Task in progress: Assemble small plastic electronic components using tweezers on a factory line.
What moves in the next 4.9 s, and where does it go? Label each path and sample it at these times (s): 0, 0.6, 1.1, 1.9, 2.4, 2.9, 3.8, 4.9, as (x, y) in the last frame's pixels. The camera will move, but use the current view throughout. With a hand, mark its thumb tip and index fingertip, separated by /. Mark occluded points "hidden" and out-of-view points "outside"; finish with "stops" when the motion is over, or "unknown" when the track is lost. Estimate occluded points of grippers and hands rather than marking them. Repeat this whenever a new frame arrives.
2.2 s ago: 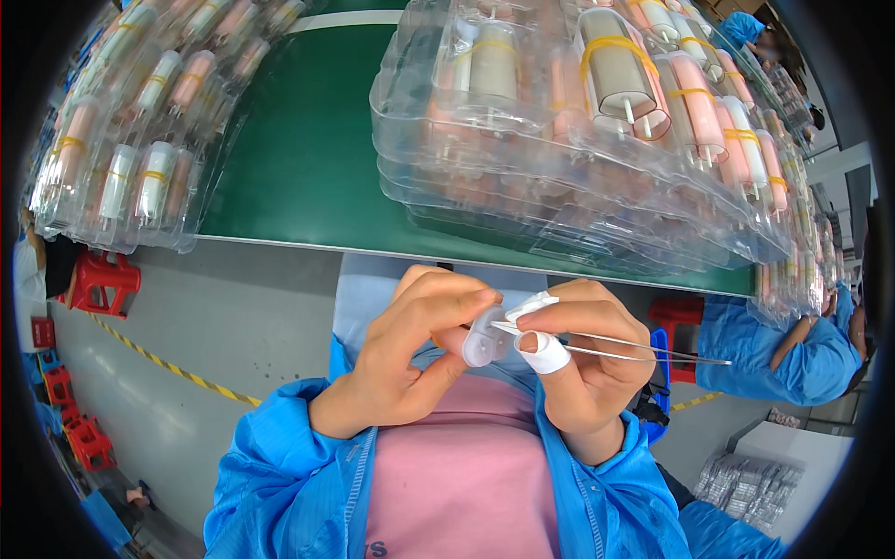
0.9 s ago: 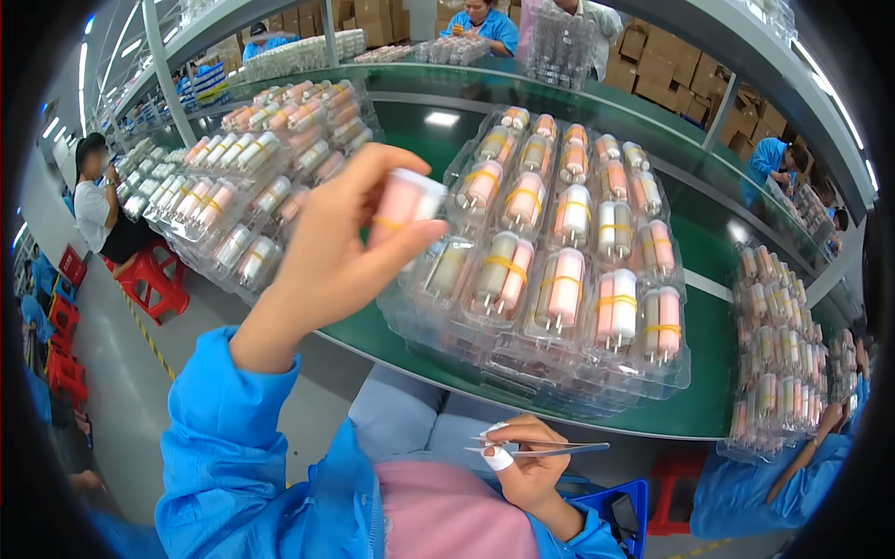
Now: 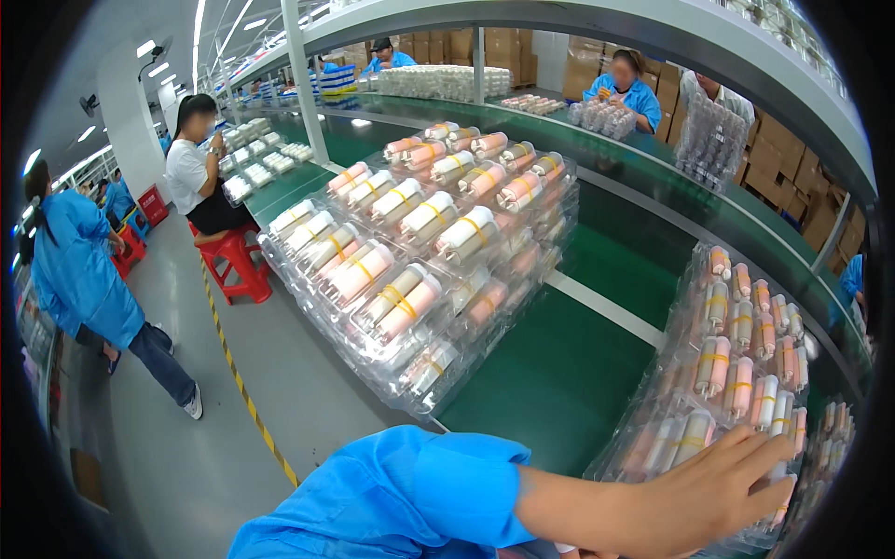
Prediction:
metal tweezers with white tips: outside (600, 549) outside outside outside outside (643, 556) outside
rubber-banded bundle of three plastic tubes: (609, 480) (542, 482) (569, 531) (573, 541) (575, 542) (573, 539) (576, 544) (570, 548)
left hand: (736, 514)/(782, 478) (546, 506)/(561, 451) (562, 551)/(595, 514) (569, 555)/(602, 523) (569, 555)/(602, 523) (568, 554)/(599, 520) (560, 544)/(602, 522) outside/(596, 530)
right hand: (564, 534)/(569, 526) (573, 546)/(575, 537) outside/(629, 554) (587, 558)/(608, 546) (588, 557)/(607, 545) (594, 551)/(608, 542) (591, 548)/(602, 539) (602, 554)/(616, 543)

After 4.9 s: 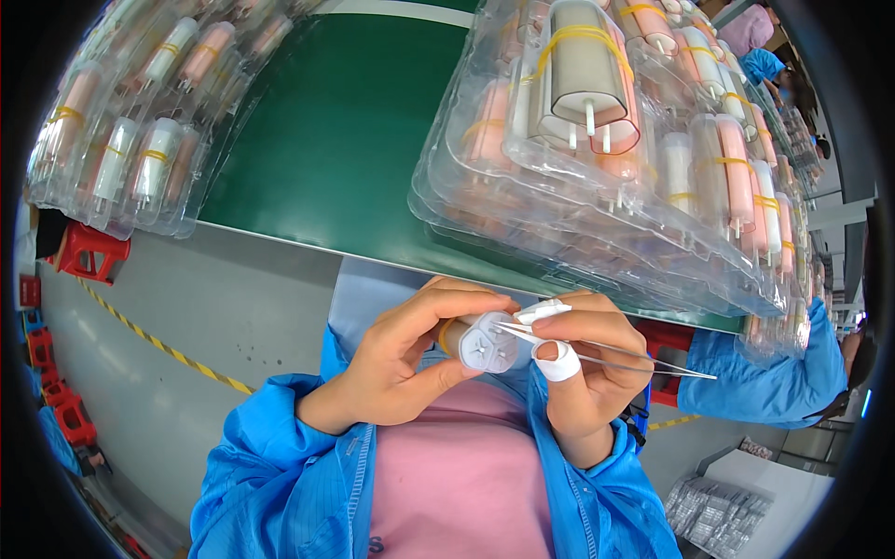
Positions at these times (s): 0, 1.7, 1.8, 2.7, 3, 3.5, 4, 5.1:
left hand: (484, 370)/(499, 301) (482, 376)/(497, 303) (480, 373)/(495, 303) (479, 362)/(494, 290) (481, 374)/(486, 291) (474, 357)/(492, 282) (475, 355)/(499, 289) unknown
right hand: (525, 346)/(541, 321) (516, 346)/(531, 326) (513, 348)/(527, 329) (541, 342)/(553, 321) (546, 345)/(554, 313) (524, 352)/(541, 323) (514, 347)/(527, 323) (516, 339)/(530, 314)

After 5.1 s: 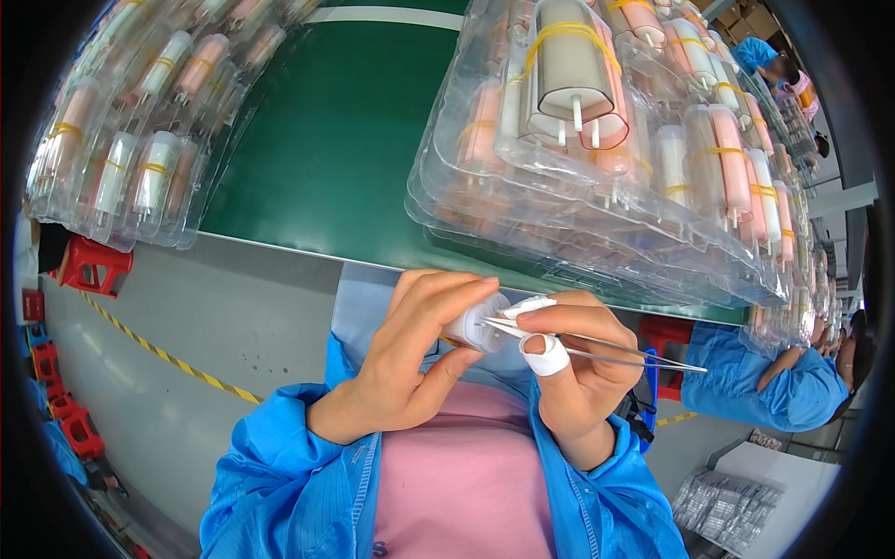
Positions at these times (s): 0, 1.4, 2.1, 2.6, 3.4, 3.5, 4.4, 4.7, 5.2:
metal tweezers with white tips: (594, 348) (601, 344) (610, 340) (608, 344) (618, 327) (616, 330) (600, 346) (596, 345) (593, 344)
right hand: (516, 338)/(528, 313) (527, 336)/(539, 311) (528, 330)/(541, 305) (527, 331)/(538, 313) (544, 324)/(554, 302) (544, 327)/(554, 306) (522, 345)/(536, 316) (515, 343)/(530, 315) (514, 339)/(525, 318)

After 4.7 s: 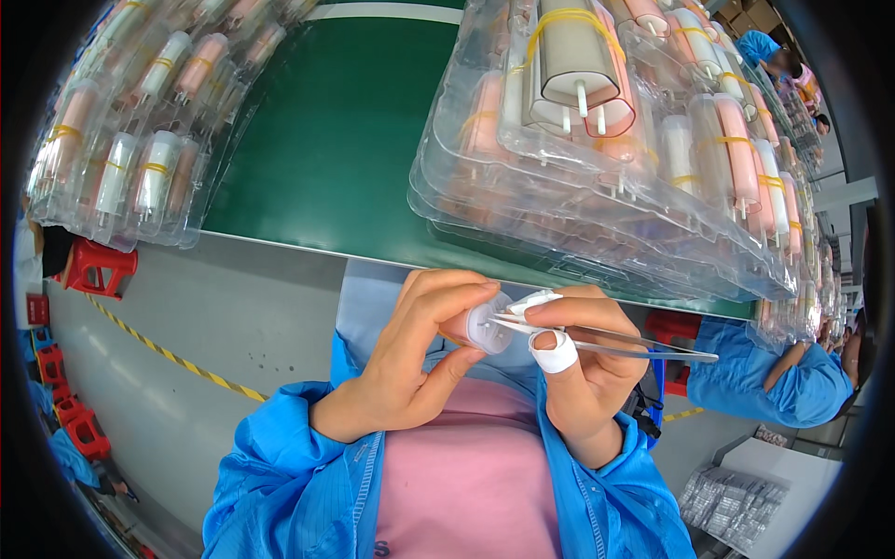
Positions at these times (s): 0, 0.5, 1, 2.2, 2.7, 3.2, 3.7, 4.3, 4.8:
metal tweezers with white tips: (604, 341) (601, 340) (602, 338) (600, 337) (597, 332) (603, 334) (600, 348) (587, 367) (592, 371)
right hand: (522, 339)/(536, 310) (521, 334)/(532, 313) (529, 333)/(537, 316) (523, 332)/(530, 311) (515, 325)/(517, 312) (526, 332)/(535, 312) (516, 338)/(526, 318) (493, 345)/(511, 321) (502, 348)/(520, 332)

